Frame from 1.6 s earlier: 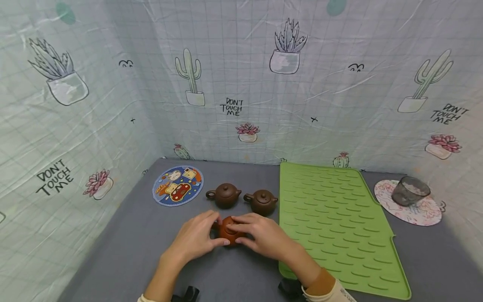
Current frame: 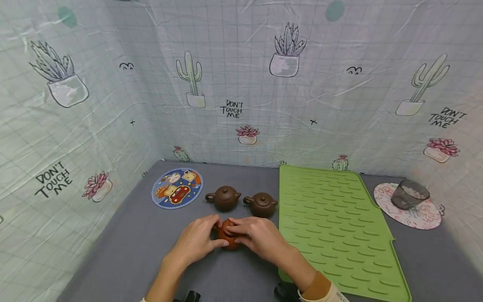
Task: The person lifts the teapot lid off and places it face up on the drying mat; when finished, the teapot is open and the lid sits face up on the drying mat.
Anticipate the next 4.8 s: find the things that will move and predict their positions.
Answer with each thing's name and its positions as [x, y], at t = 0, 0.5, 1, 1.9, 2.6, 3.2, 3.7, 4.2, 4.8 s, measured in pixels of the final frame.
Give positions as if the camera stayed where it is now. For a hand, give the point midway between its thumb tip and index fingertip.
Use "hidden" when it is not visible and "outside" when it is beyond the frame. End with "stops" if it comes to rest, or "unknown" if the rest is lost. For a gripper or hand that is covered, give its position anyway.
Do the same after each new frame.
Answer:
red-orange clay teapot lid: [229, 227] [246, 221] [269, 223] [293, 237] [294, 252] stops
right hand: [230, 235] [246, 229] [270, 230] [293, 238] [292, 250] stops

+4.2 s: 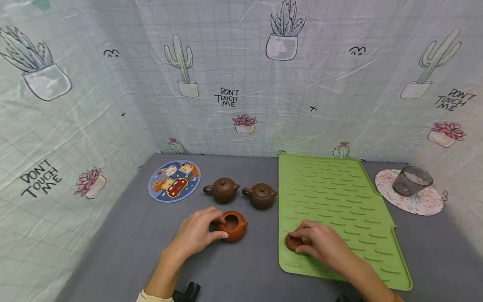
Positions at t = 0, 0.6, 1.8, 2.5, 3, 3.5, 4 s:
left hand: [225, 231] [225, 231] [242, 210] [255, 196] stops
right hand: [291, 246] [290, 246] [279, 211] [260, 198] stops

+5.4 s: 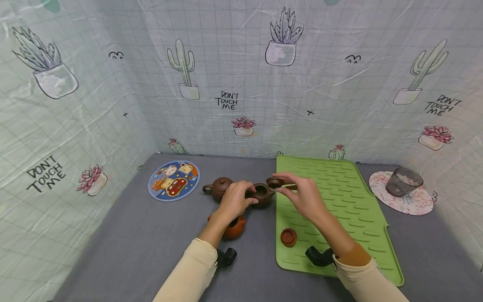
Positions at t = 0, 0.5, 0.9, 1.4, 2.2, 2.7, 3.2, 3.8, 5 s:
small dark brown teapot lid: [275, 182] [285, 189] [289, 200] [288, 213] [288, 215] [288, 215] [288, 215] [287, 214] hidden
left hand: [256, 198] [256, 198] [256, 198] [256, 198] [256, 198] [256, 198] [256, 198] [256, 196] [216, 188]
right hand: [273, 184] [286, 190] [288, 203] [288, 215] [287, 216] [287, 216] [287, 217] [283, 214] [224, 189]

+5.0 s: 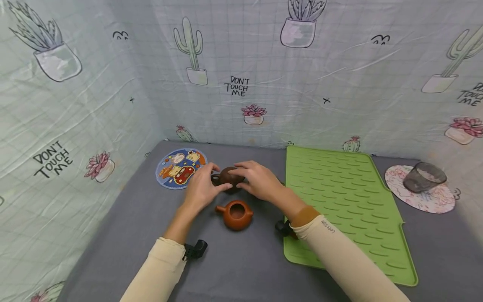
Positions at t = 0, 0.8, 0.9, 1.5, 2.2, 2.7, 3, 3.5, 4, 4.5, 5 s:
wider dark brown teapot lid: [229, 174] [229, 173] [229, 174] [229, 174] [230, 174] [233, 170] [237, 168] [247, 160] [270, 152] [294, 155] [305, 166]
right hand: [232, 180] [228, 181] [228, 181] [228, 181] [229, 179] [232, 175] [235, 170] [247, 163] [270, 153] [300, 153] [311, 168]

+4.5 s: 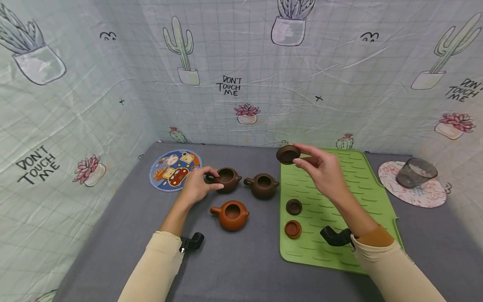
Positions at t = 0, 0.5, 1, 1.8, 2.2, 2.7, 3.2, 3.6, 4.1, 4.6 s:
wider dark brown teapot lid: [288, 154] [299, 165] [296, 174] [294, 187] [294, 184] [293, 181] stops
right hand: [293, 153] [305, 167] [299, 179] [296, 191] [295, 186] stops

